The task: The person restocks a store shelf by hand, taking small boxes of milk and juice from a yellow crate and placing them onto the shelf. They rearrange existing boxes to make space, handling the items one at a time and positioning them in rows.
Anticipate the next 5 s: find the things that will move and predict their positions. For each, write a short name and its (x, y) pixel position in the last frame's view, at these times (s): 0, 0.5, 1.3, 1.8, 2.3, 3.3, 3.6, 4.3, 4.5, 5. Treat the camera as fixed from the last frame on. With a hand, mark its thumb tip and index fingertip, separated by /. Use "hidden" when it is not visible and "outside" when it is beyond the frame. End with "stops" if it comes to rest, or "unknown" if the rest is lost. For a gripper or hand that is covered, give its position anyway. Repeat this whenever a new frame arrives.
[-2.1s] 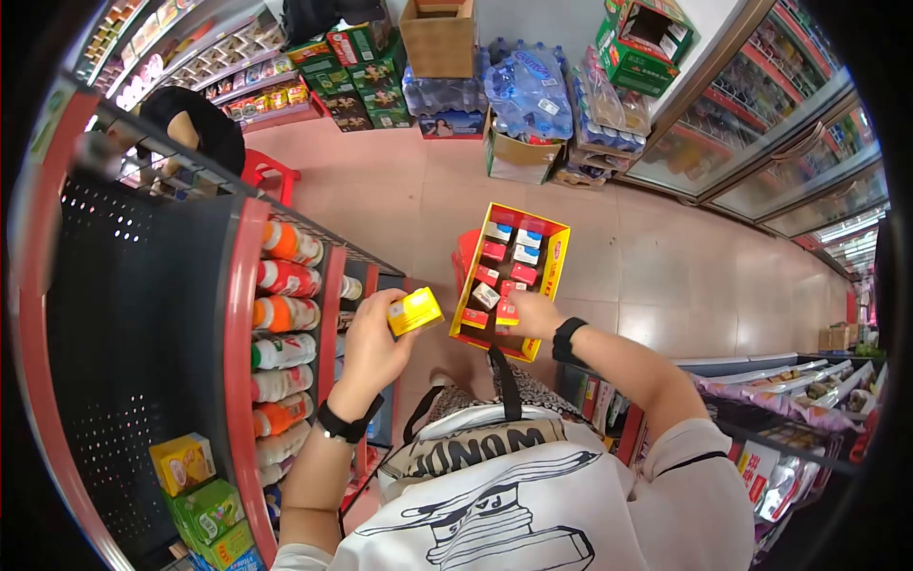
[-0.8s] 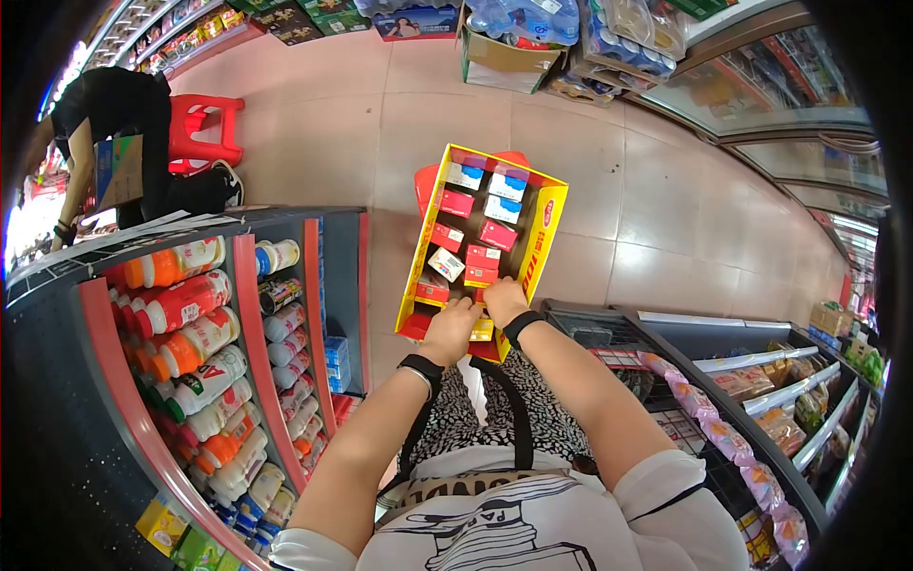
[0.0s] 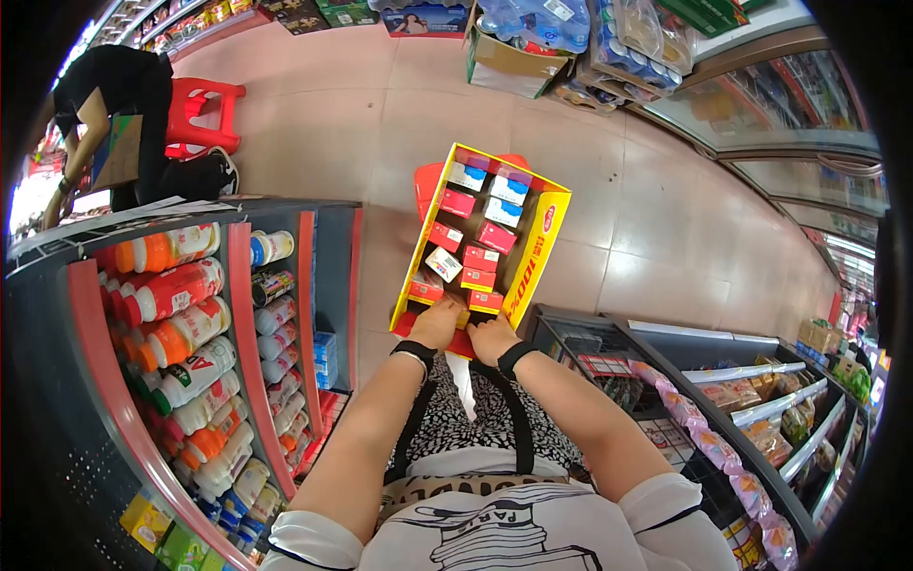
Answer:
yellow drink carton: (146, 521) (146, 521) (146, 521) (145, 525) (149, 526) (531, 300) (509, 286) (504, 279) (497, 280) (502, 273)
green apple drink carton: (180, 547) (180, 547) (180, 547) (181, 546) (186, 548) (270, 445) (338, 372) (414, 353) (420, 351) (427, 353)
left hand: (448, 324)/(461, 309) (353, 365)/(354, 344) outside outside outside (272, 504)/(234, 489) (335, 413)/(314, 389) (406, 376)/(395, 350) (412, 374)/(400, 348) (415, 373)/(410, 351)
right hand: (476, 341)/(476, 335) (479, 338)/(473, 333) (207, 458)/(189, 451) (147, 542)/(121, 542) (158, 542)/(139, 547) (531, 332)/(564, 299) (529, 293)/(515, 275) (505, 273)/(494, 270) (505, 274)/(486, 268) (502, 257)/(487, 256)

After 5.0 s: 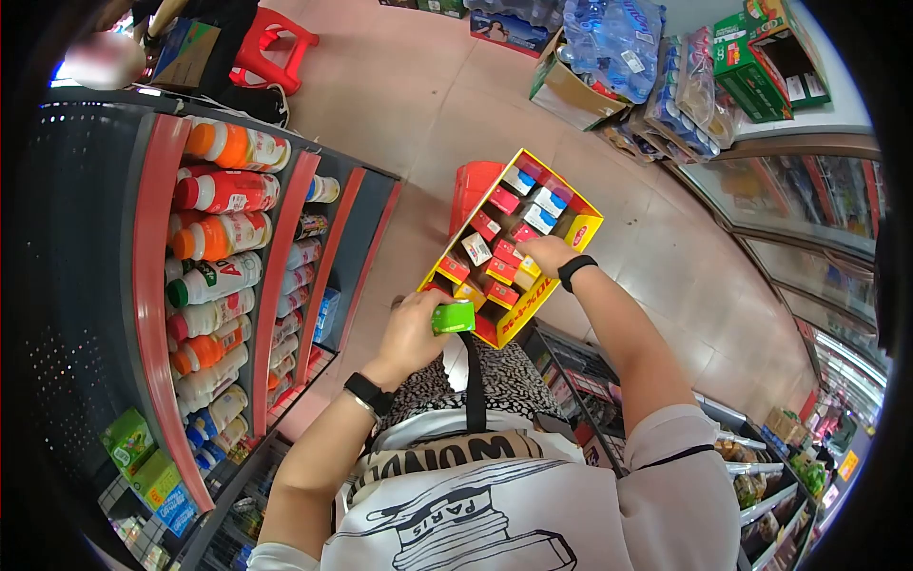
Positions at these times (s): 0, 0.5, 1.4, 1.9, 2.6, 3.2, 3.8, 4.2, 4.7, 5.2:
green apple drink carton: (454, 317) (465, 311) (488, 306) (499, 281) (486, 284) (482, 266) (472, 274) (474, 271) (480, 280) (480, 280)
left hand: (446, 328)/(448, 306) (463, 321)/(459, 298) (467, 313)/(467, 287) (383, 348)/(378, 334) (370, 369)/(365, 360) (369, 373)/(366, 363) (351, 388)/(349, 379) (315, 415)/(313, 407) (266, 423)/(259, 410) (179, 531)/(168, 527)
right hand: (532, 256)/(520, 252) (529, 269)/(526, 266) (495, 319)/(492, 296) (497, 293)/(510, 275) (493, 290)/(502, 273) (480, 278)/(497, 260) (464, 289)/(488, 270) (471, 286)/(484, 269) (466, 277)/(475, 271) (129, 435)/(114, 434)

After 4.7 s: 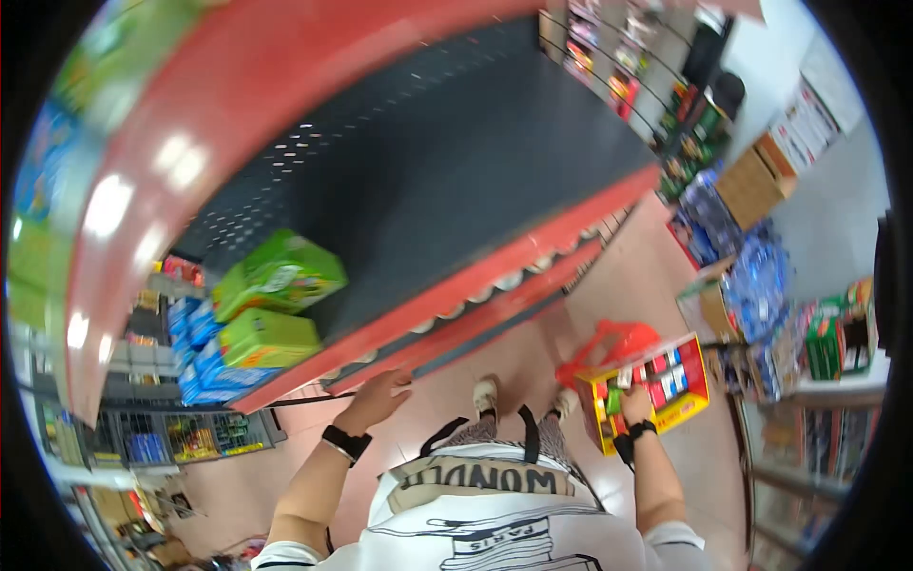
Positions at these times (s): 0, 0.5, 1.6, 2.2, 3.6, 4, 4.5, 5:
green apple drink carton: (292, 271) (292, 271) (623, 349) (675, 428) (691, 379) stops
light green herbal tea carton: (268, 340) (268, 340) (403, 378) (639, 387) (682, 351) stops
left hand: (410, 394)/(409, 380) (285, 425)/(276, 409) (380, 413)/(366, 383) (642, 393)/(661, 375) (684, 360)/(684, 341) (678, 364)/(690, 342) (546, 352)/(548, 330) (299, 450)/(281, 440)
right hand: (623, 394)/(628, 393) (449, 292)/(432, 270) (615, 382)/(668, 358) (671, 436)/(689, 427) (687, 415)/(698, 407) (668, 439)/(671, 432) (650, 408)/(651, 402) (519, 338)/(508, 319)

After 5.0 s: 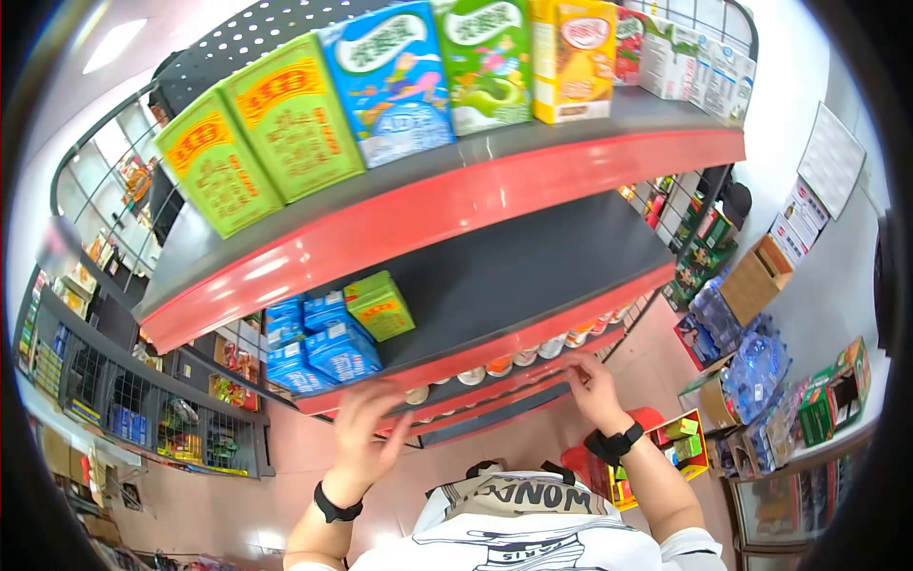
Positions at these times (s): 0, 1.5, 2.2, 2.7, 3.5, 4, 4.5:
light green herbal tea carton: (378, 305) (685, 450) stops
blue drink carton: (344, 353) (622, 398) (672, 441) stops
left hand: (413, 419)/(411, 402) (624, 409)/(637, 382) (672, 444)/(679, 435) (665, 437)/(674, 430) (593, 404)/(607, 384) (461, 406)/(461, 384) (289, 386)/(261, 353)
right hand: (571, 373)/(565, 358) (679, 455)/(696, 450) (680, 466)/(691, 461) (674, 458)/(683, 453) (669, 490)/(686, 478) (635, 393)/(651, 365) (453, 338)/(440, 295)

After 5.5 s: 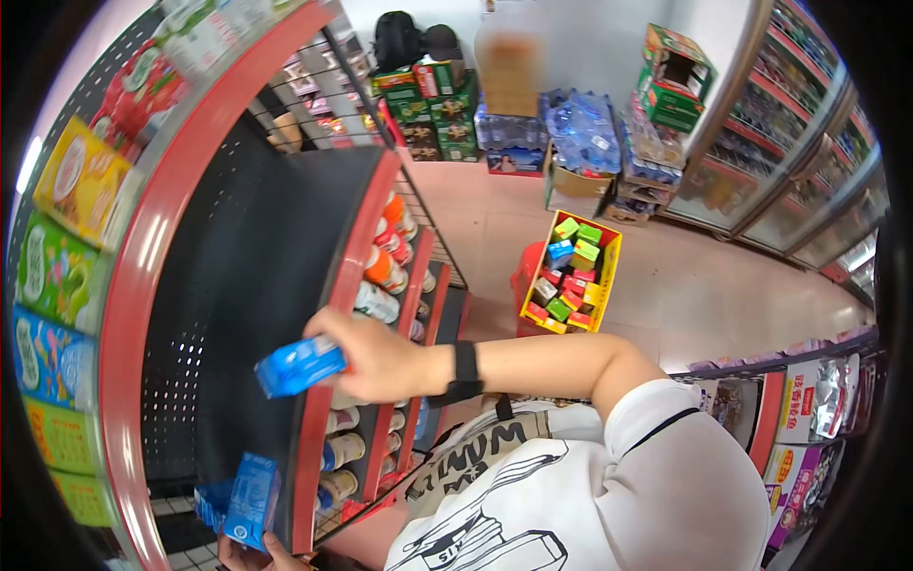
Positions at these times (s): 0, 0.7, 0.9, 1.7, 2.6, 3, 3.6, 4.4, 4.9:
blue drink carton: (301, 365) (610, 276) (602, 278) (577, 272) hidden hidden hidden (583, 268) (583, 268)
blue drink carton: (253, 501) (528, 261) (557, 262) (559, 274) hidden hidden hidden (557, 267) (557, 267)
blue drink carton: (211, 515) (211, 515) (211, 515) (211, 515) (211, 515) (211, 515) (221, 518) (333, 323) (594, 312)
blue drink carton: (213, 505) (213, 505) (213, 505) (213, 505) (213, 505) (213, 505) (246, 537) (290, 462) (456, 332)
left hand: (263, 530)/(222, 527) (531, 266)/(520, 251) (557, 267)/(550, 255) (557, 280)/(557, 264) (345, 411)/(326, 395) (245, 543)/(205, 541) (267, 546)/(235, 543) (298, 487)/(260, 476) (461, 346)/(445, 329)
right hand: (323, 380)/(312, 338) (612, 280)/(622, 269) (605, 283)/(612, 271) (586, 281)/(586, 268) (514, 262)/(512, 227) (279, 397)/(240, 385) (197, 520)/(194, 510) (355, 347)/(351, 300) (595, 320)/(608, 306)

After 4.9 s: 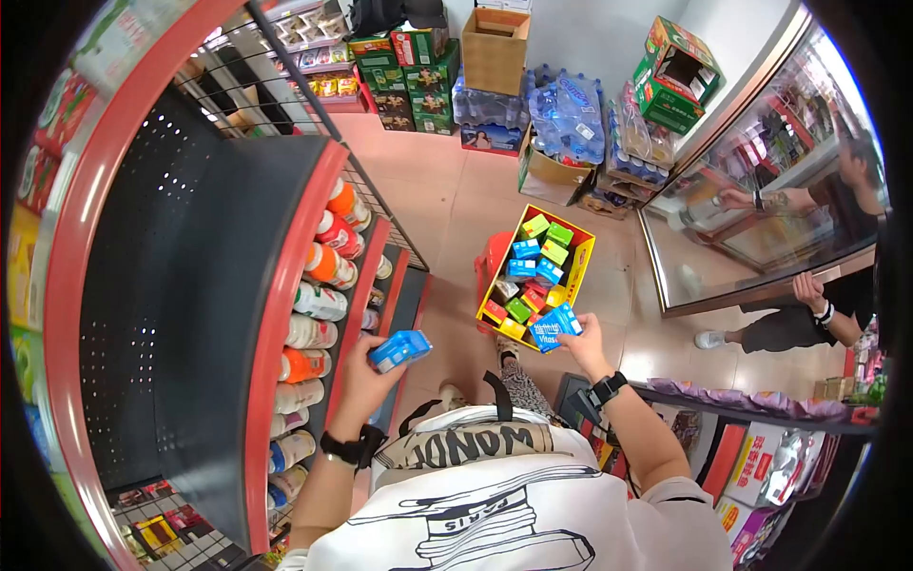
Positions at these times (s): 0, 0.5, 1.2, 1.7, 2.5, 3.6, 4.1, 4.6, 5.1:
blue drink carton: (555, 327) (534, 291) stops
blue drink carton: (399, 350) (479, 300) (518, 289) (512, 290) (507, 287) (507, 287) (502, 289) (509, 315) (446, 332)
left hand: (404, 366)/(387, 346) (481, 301)/(477, 288) (516, 291)/(511, 280) (508, 297)/(505, 282) (419, 362)/(409, 353) (385, 457)/(379, 452) (401, 409)/(390, 399) (480, 337)/(462, 298) (458, 350)/(441, 330)
right hand: (555, 336)/(571, 320) (540, 302)/(547, 284) (549, 308)/(553, 294) (555, 300)/(553, 296) (572, 319)/(573, 310) (541, 298)/(536, 281) (515, 291)/(509, 281) (520, 320)/(513, 303) (498, 297)/(495, 275)

